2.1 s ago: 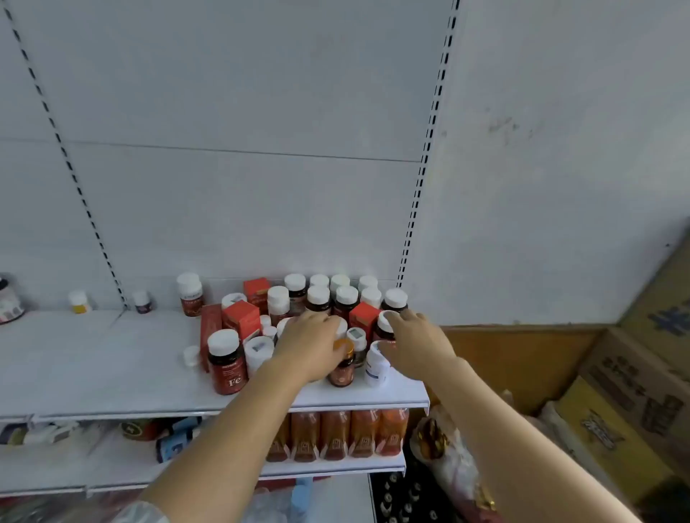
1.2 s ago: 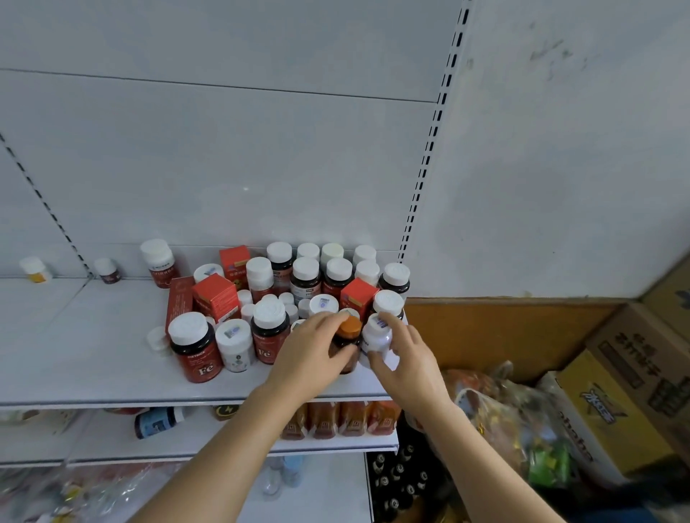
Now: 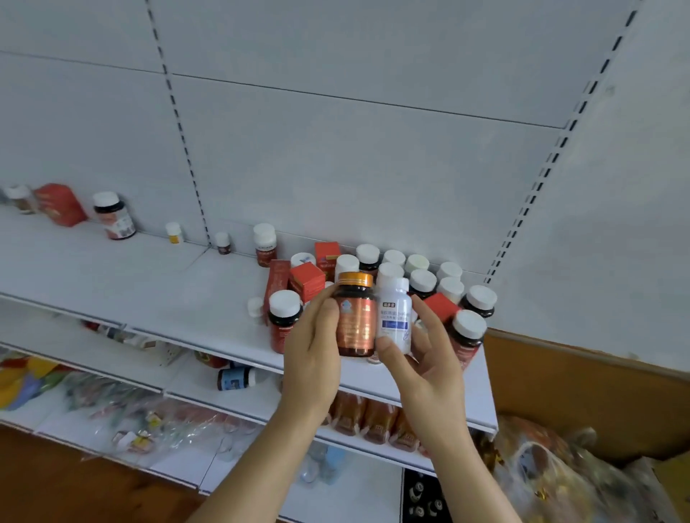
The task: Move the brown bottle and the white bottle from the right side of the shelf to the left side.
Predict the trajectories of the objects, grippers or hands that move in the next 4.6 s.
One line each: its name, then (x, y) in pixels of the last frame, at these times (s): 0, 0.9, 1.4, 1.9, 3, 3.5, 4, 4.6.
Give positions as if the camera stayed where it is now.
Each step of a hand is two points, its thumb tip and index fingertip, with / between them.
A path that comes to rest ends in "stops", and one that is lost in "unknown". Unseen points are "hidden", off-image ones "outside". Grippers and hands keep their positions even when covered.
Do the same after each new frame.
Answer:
brown bottle with orange cap: (355, 315) (41, 275) outside outside outside outside outside outside
white bottle with blue label: (394, 316) (86, 274) (14, 217) outside outside outside outside outside
left hand: (327, 300)/(350, 281) (12, 284)/(29, 262) outside outside outside outside outside outside
right hand: (381, 341)/(405, 298) (76, 296)/(82, 253) (9, 235)/(3, 197) outside outside outside outside outside

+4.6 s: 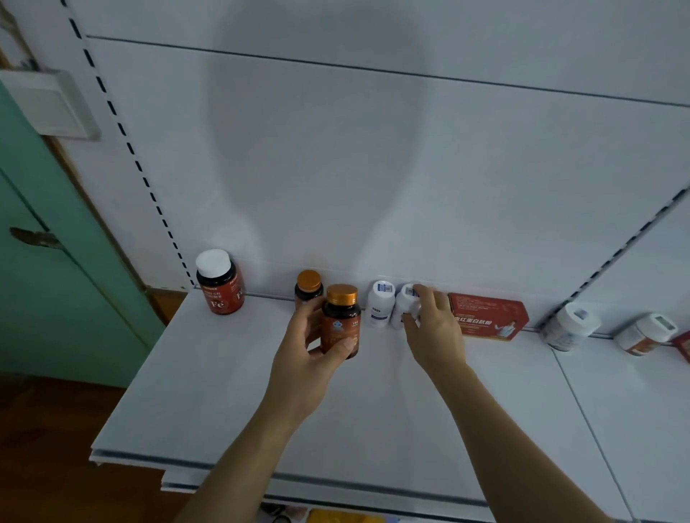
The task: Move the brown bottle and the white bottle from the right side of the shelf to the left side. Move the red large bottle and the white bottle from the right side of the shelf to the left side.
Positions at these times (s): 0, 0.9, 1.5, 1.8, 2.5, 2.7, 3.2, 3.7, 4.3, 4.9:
brown bottle with orange cap: (341, 321) (339, 317) (333, 305) (334, 299) stops
left hand: (349, 341)/(333, 299) (348, 336)/(338, 301) (298, 344)/(286, 306) (295, 342)/(282, 302) (301, 337)/(289, 296) (343, 342)/(330, 294) (658, 488)/(615, 392) outside outside outside
right hand: (411, 316)/(414, 291) (358, 306)/(348, 287) (341, 297)/(345, 295) (341, 291)/(339, 288) (351, 310)/(358, 289) (370, 336)/(396, 306) outside outside outside outside

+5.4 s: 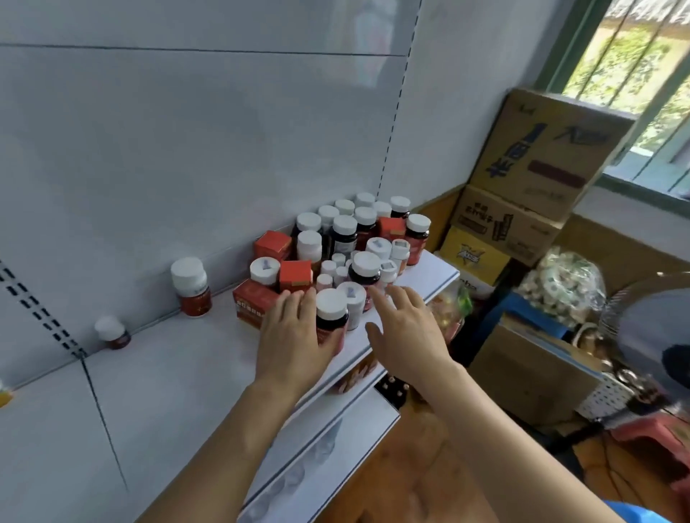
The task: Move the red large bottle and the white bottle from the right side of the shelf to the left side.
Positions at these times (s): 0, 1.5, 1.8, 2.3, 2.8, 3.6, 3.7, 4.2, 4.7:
large red Fe bottle with white cap: (331, 317) (328, 317) (280, 354) outside outside hidden hidden hidden hidden
wide white bottle with printed label: (351, 304) (361, 298) (324, 324) (116, 505) outside hidden hidden hidden hidden
left hand: (340, 326)/(310, 289) (320, 293)/(303, 286) (251, 340)/(256, 327) outside unknown
right hand: (367, 320)/(371, 280) (375, 283)/(365, 268) (341, 313)/(318, 292) outside/(107, 428) outside unknown

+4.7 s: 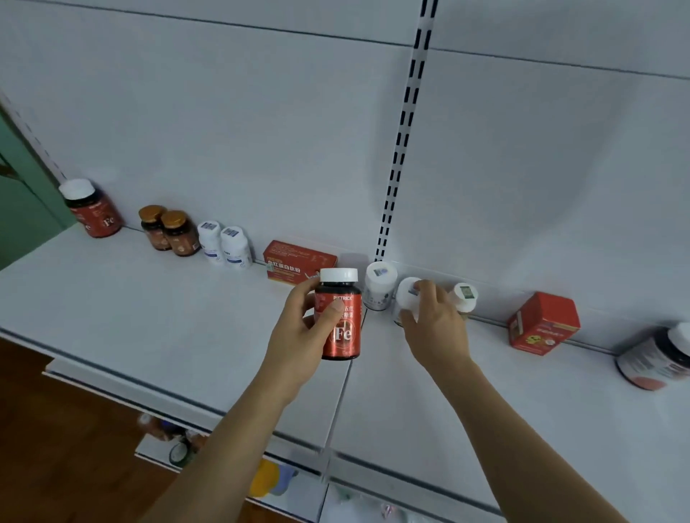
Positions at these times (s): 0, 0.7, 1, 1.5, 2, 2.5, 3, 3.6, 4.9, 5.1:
large red Fe bottle with white cap: (339, 314) (300, 301) (305, 295) (238, 301) (72, 277) (58, 226) (103, 211) (102, 213) hidden hidden
left hand: (338, 300)/(325, 275) (302, 290)/(298, 264) (305, 285)/(305, 257) (239, 294)/(238, 259) (71, 275)/(74, 241) (24, 247)/(28, 226) (45, 236)/(52, 219) (34, 233)/(50, 216) (278, 470)/(312, 378) outside/(489, 456)
right hand: (409, 313)/(417, 293) (408, 305)/(417, 280) (384, 276)/(386, 265) (246, 268)/(252, 255) (71, 253)/(85, 235) (60, 219)/(74, 203) (103, 205)/(116, 193) (108, 214)/(113, 203) (305, 520)/(407, 490) outside

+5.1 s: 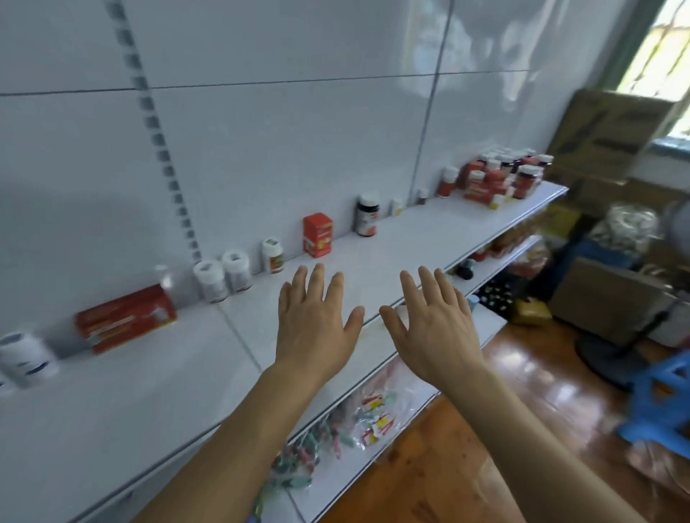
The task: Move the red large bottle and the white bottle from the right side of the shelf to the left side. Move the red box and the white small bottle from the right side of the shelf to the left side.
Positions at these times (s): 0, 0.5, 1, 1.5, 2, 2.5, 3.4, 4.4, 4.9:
long red box: (482, 194) (482, 194) (482, 194) (482, 194) (479, 191) (485, 186) (466, 195) (434, 202) (429, 202)
small white bottle with yellow label: (496, 202) (496, 202) (496, 202) (496, 202) (496, 200) (497, 193) (479, 202) (394, 210) (392, 208)
left hand: (360, 300)/(338, 265) (491, 230)/(476, 211) (539, 206)/(522, 196) (513, 193)/(499, 188) (500, 200)/(494, 200) (501, 191)/(496, 192) (484, 199)/(471, 195) (399, 210)/(391, 206) (395, 212)/(387, 203)
right hand: (385, 303)/(406, 266) (514, 236)/(534, 217) (567, 203)/(574, 191) (531, 188)/(532, 177) (505, 189)/(506, 191) (513, 178)/(510, 174) (498, 174)/(493, 172) (458, 189)/(453, 182) (453, 189)/(448, 182)

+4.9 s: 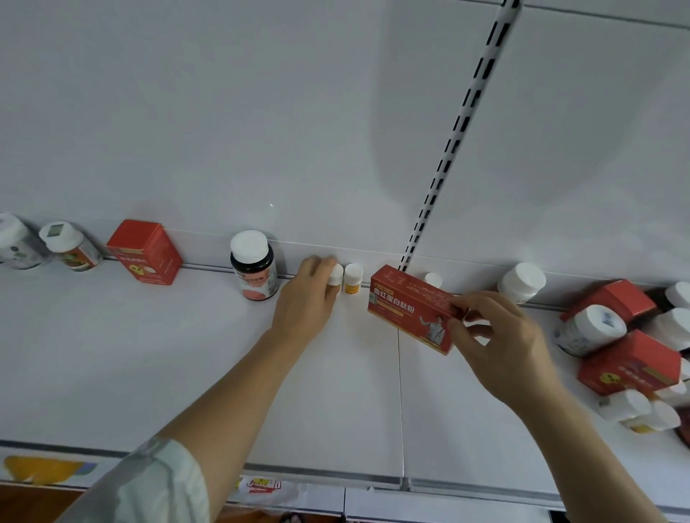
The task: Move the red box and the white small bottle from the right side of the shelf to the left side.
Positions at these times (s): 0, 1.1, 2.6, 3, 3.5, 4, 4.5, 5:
long red box: (413, 310) (333, 305) outside outside outside outside stops
left hand: (334, 286)/(333, 263) (272, 299)/(267, 270) outside outside outside outside outside outside
right hand: (453, 325)/(454, 304) (384, 313)/(378, 293) outside outside outside outside outside outside/(44, 434)

